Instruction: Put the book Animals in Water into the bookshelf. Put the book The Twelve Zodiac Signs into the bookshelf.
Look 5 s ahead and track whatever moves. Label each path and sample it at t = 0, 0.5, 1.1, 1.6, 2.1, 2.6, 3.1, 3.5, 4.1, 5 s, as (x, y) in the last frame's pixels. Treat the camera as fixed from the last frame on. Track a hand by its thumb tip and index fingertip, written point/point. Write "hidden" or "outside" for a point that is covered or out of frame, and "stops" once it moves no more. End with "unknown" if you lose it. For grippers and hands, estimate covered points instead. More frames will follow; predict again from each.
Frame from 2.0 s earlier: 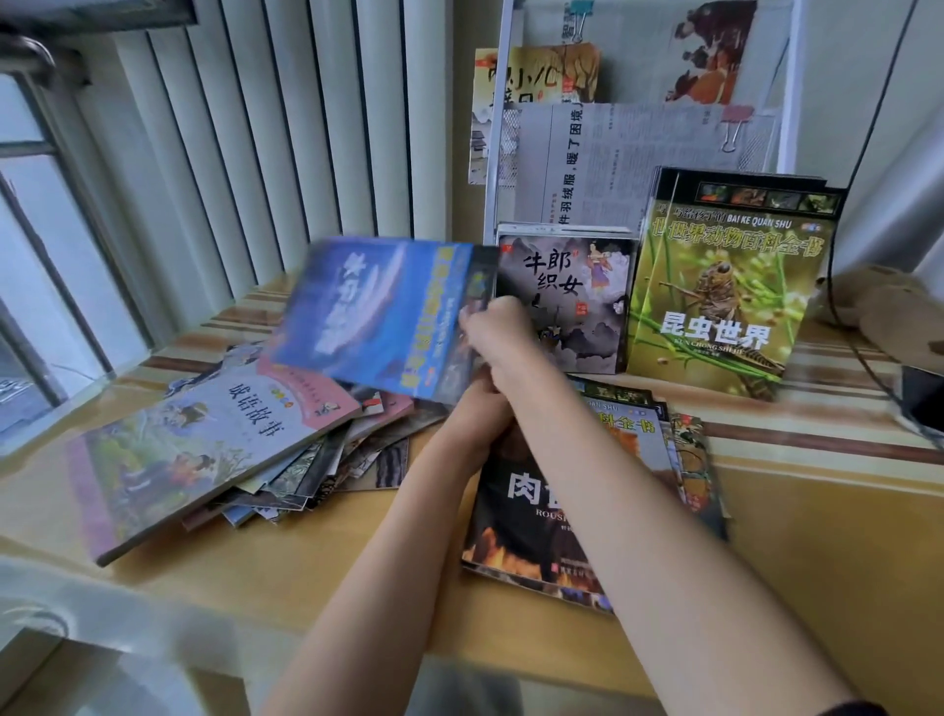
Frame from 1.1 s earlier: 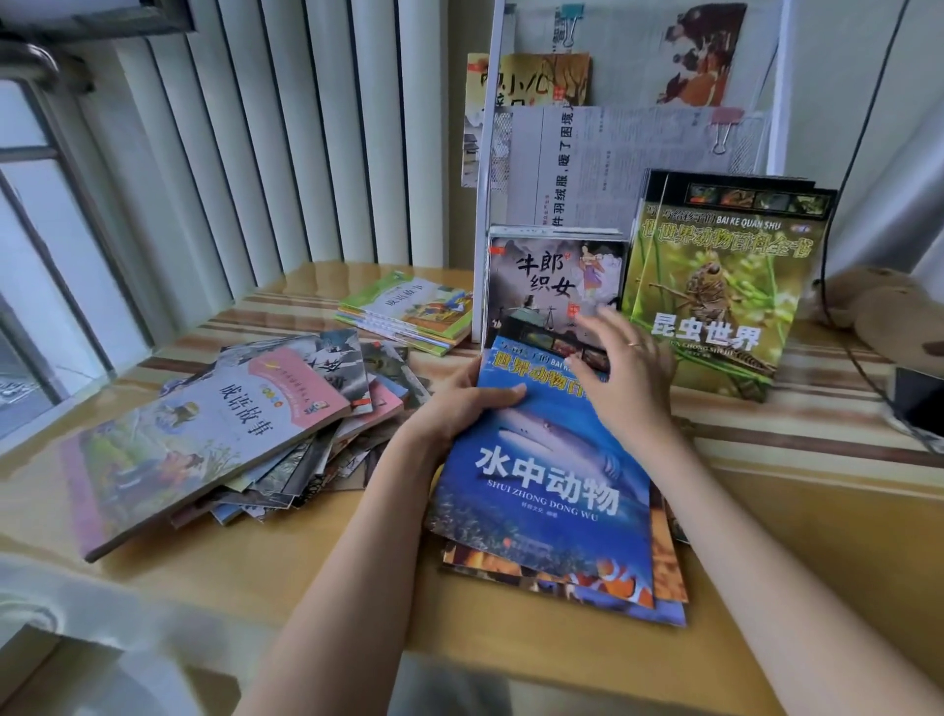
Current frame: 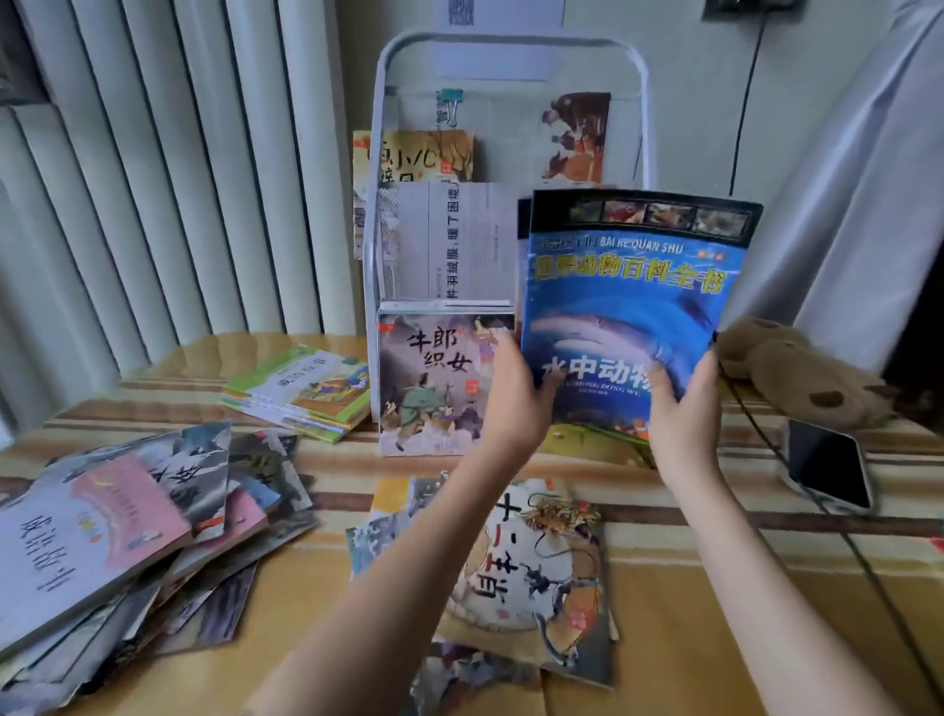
blue shark book Animals in Water: (627, 317) (599, 350) (600, 358) stops
Twelve Zodiac Signs picture book: (524, 576) (524, 576) (524, 576) (522, 555) (537, 565) (470, 551) (500, 435) (456, 437) (435, 386) (436, 384)
left hand: (549, 375)/(527, 344) (536, 429)/(513, 361) (448, 466)/(445, 433) (379, 481)/(379, 488) (399, 490)/(419, 469) (406, 488)/(392, 470) (411, 466)/(373, 405) (423, 500)/(377, 424) (390, 456)/(355, 380) (373, 496)/(379, 458)
right hand: (653, 362)/(681, 344) (628, 418)/(674, 381) (524, 477)/(528, 463) (510, 525)/(552, 460) (516, 533)/(519, 478) (503, 505)/(519, 428) (539, 432)/(547, 410) (492, 480)/(519, 449) (465, 423)/(504, 443) (449, 454)/(474, 469)

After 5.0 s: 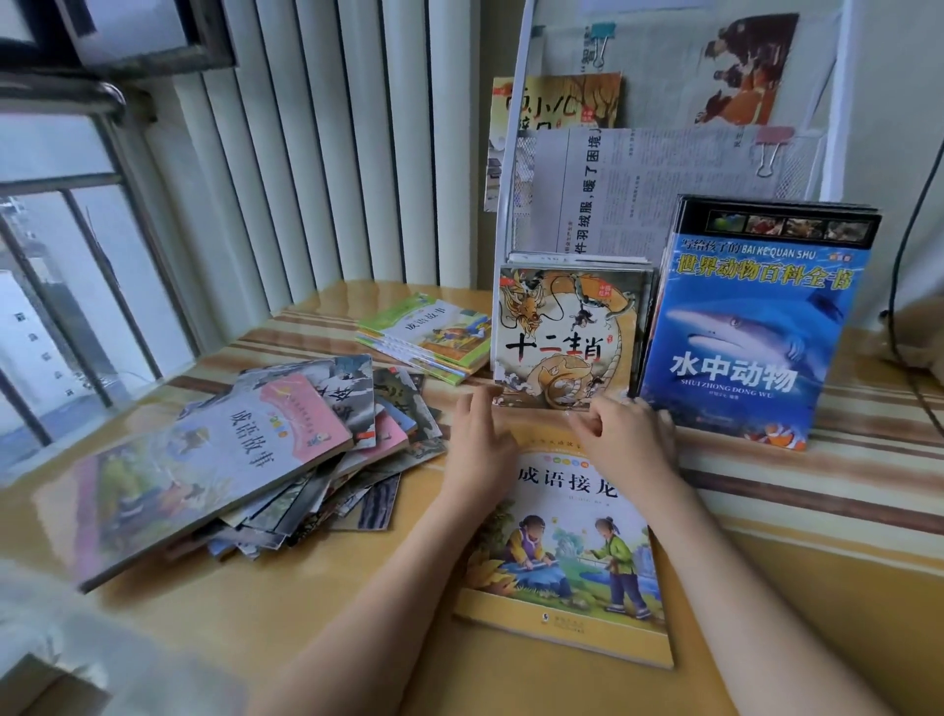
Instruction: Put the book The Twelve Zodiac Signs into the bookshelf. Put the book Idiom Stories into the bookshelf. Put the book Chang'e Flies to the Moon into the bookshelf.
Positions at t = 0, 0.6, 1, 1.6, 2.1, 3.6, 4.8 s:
pink Idiom Stories book: (214, 469) (214, 464) (264, 446) (537, 474) (571, 516) (558, 412) (398, 307)
left hand: (496, 435)/(502, 402) (361, 445)/(292, 394) (383, 361)/(351, 385) (499, 337)/(508, 389) (502, 439)/(487, 427) (536, 451)/(509, 403) (360, 281)/(365, 289)
right hand: (568, 407)/(590, 425) (438, 435)/(446, 431) (429, 417)/(416, 417) (577, 416)/(572, 421) (594, 472)/(616, 429) (571, 455)/(607, 405) (420, 311)/(396, 295)

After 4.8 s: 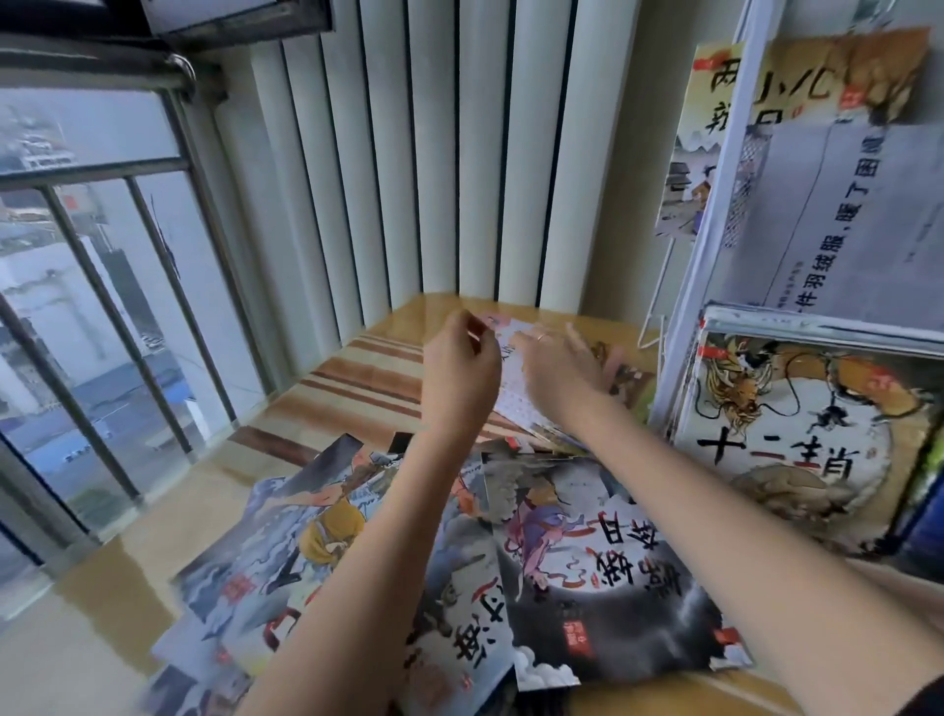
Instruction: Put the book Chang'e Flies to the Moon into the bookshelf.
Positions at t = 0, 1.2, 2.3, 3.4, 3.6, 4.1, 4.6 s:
pink Idiom Stories book: (538, 372) (653, 481) stops
Chang'e Flies to the Moon dark picture book: (612, 568) outside outside (740, 697) (756, 607) outside outside
left hand: (484, 328)/(487, 338) (524, 629)/(507, 599) (559, 603)/(491, 527) (562, 542)/(515, 525) (586, 520)/(549, 517) (788, 617)/(757, 552) (744, 577)/(783, 583)
right hand: (545, 361)/(510, 334) outside/(573, 609) outside/(667, 665) outside (805, 680)/outside outside/(848, 571) outside

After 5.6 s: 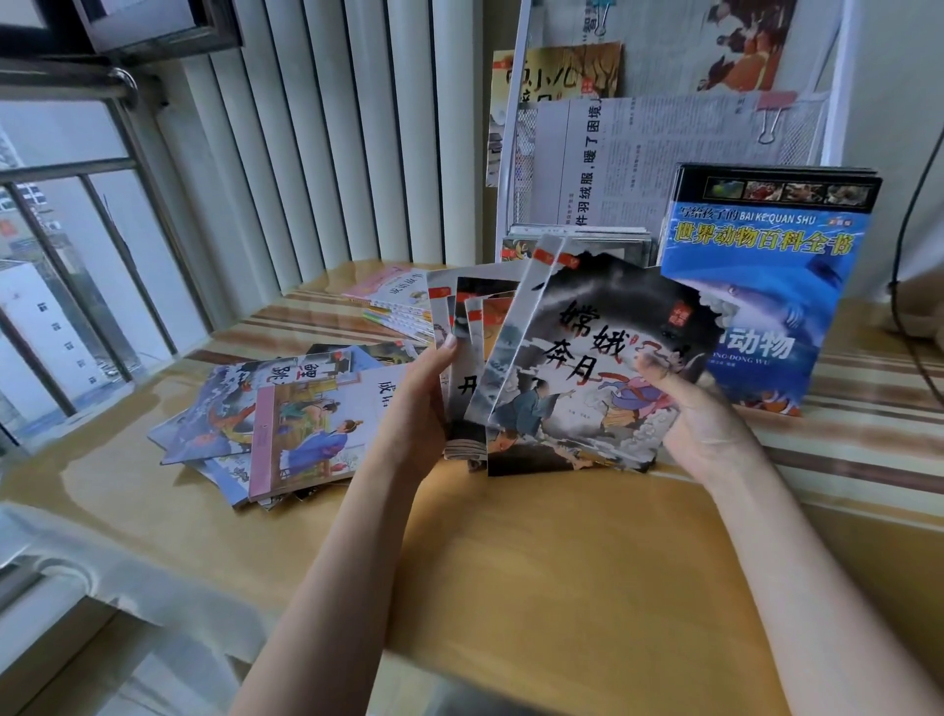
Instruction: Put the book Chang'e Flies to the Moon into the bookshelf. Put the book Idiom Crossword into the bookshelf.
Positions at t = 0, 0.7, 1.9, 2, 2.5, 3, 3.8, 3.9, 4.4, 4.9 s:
pink Idiom Stories book: (395, 285) (395, 285) (395, 285) (395, 285) (395, 285) (395, 285) hidden hidden hidden (269, 114)
Chang'e Flies to the Moon dark picture book: (612, 359) (557, 360) (566, 310) stops
pink Idiom Crossword book: (347, 428) (347, 428) (347, 428) (347, 428) (365, 416) (346, 348) (426, 301) (424, 300) (421, 300) (372, 236)
stack of green-covered books: (401, 320) (401, 320) (401, 320) (401, 320) (401, 320) (401, 320) (401, 320) (401, 320) (405, 320) (324, 267)
left hand: (463, 343)/(493, 337) (529, 424)/(479, 339) (504, 360)/(487, 293) (502, 362)/(495, 295) (360, 382)/(323, 381) (287, 321)/(285, 330) (430, 300)/(401, 322) (425, 294)/(382, 312) (403, 280)/(381, 306) (354, 213)/(311, 202)
right hand: (642, 356)/(636, 340) (587, 388)/(612, 339) (537, 375)/(538, 375) (537, 376)/(536, 381) (416, 413)/(455, 446) (385, 369)/(412, 322) (422, 265)/(453, 279) (417, 262)/(448, 287) (411, 248)/(448, 272) (388, 150)/(395, 194)

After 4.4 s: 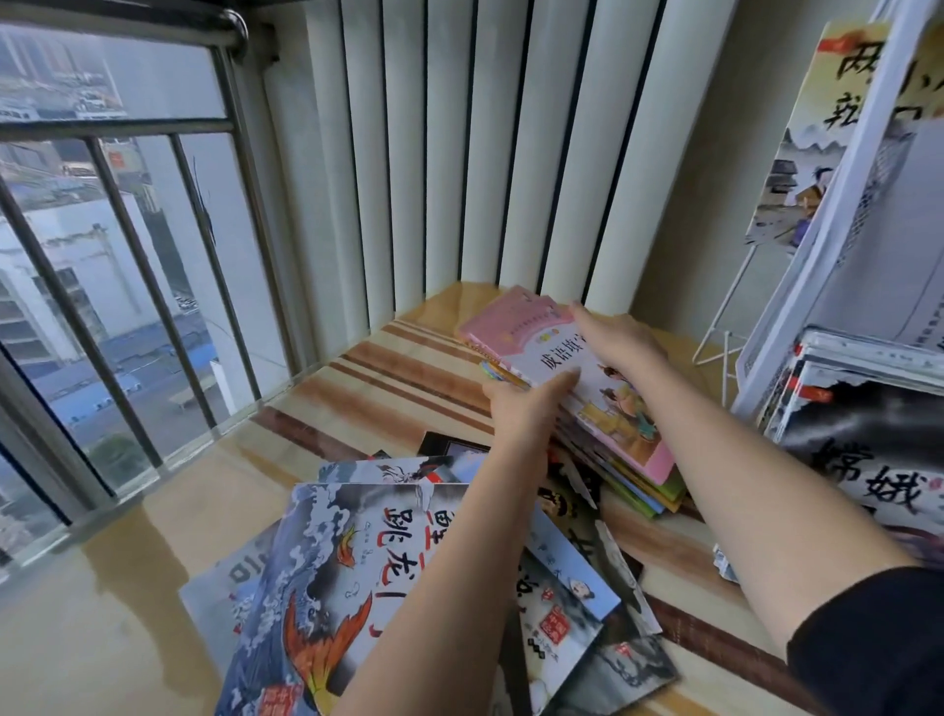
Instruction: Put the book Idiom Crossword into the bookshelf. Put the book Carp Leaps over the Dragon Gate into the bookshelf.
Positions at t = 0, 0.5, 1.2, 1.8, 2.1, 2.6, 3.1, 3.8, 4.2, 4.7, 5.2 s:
pink Idiom Crossword book: (572, 376) (559, 302) outside outside outside hidden outside outside outside stops
Carp Leaps over the Dragon Gate picture book: (369, 598) (369, 598) (369, 598) (369, 598) (369, 598) (369, 598) (369, 598) (369, 598) (369, 598) (437, 635) (439, 590)
stack of green-covered books: (605, 465) (564, 450) hidden hidden hidden hidden hidden outside outside stops
left hand: (574, 363)/(519, 379) (554, 274)/(478, 240) outside unknown
right hand: (571, 300)/(604, 333) (617, 171)/(594, 236) outside unknown

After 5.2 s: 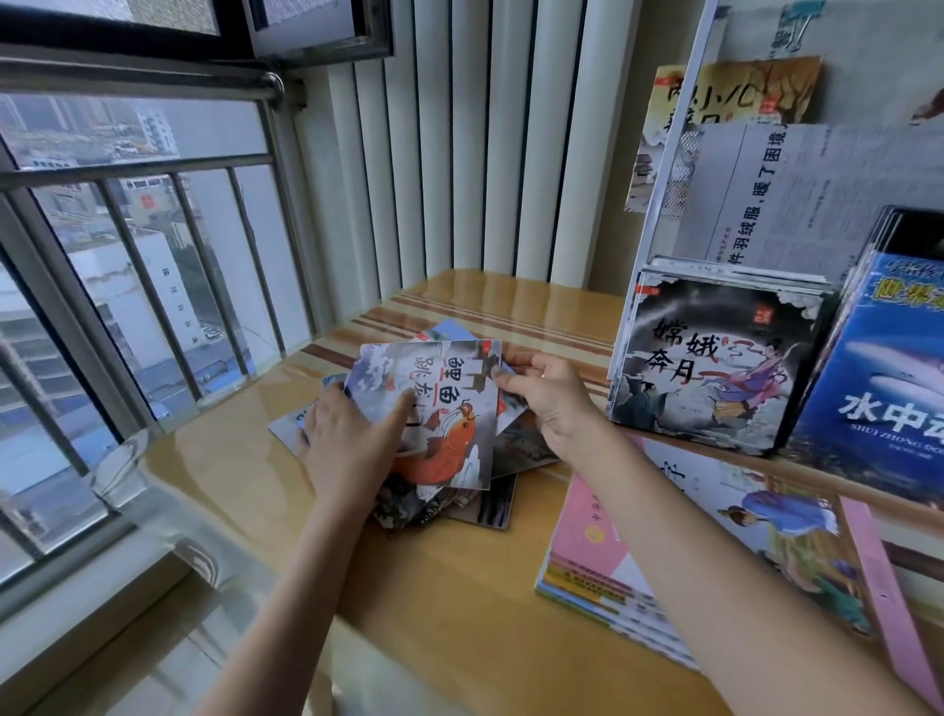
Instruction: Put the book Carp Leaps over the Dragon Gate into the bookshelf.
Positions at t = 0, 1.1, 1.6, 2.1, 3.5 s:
Carp Leaps over the Dragon Gate picture book: (420, 413) (437, 416) (385, 392) (379, 379) (534, 279)
Legend of Nian picture book with orange beast: hidden (499, 434) (479, 429) (487, 414) hidden
left hand: (405, 390)/(351, 392) (410, 404)/(358, 394) (339, 389)/(306, 388) (320, 404)/(288, 373) (463, 348)/(449, 321)
right hand: (486, 378)/(496, 367) (534, 367)/(555, 321) (548, 384)/(551, 325) (551, 346)/(587, 322) (583, 293)/(593, 281)

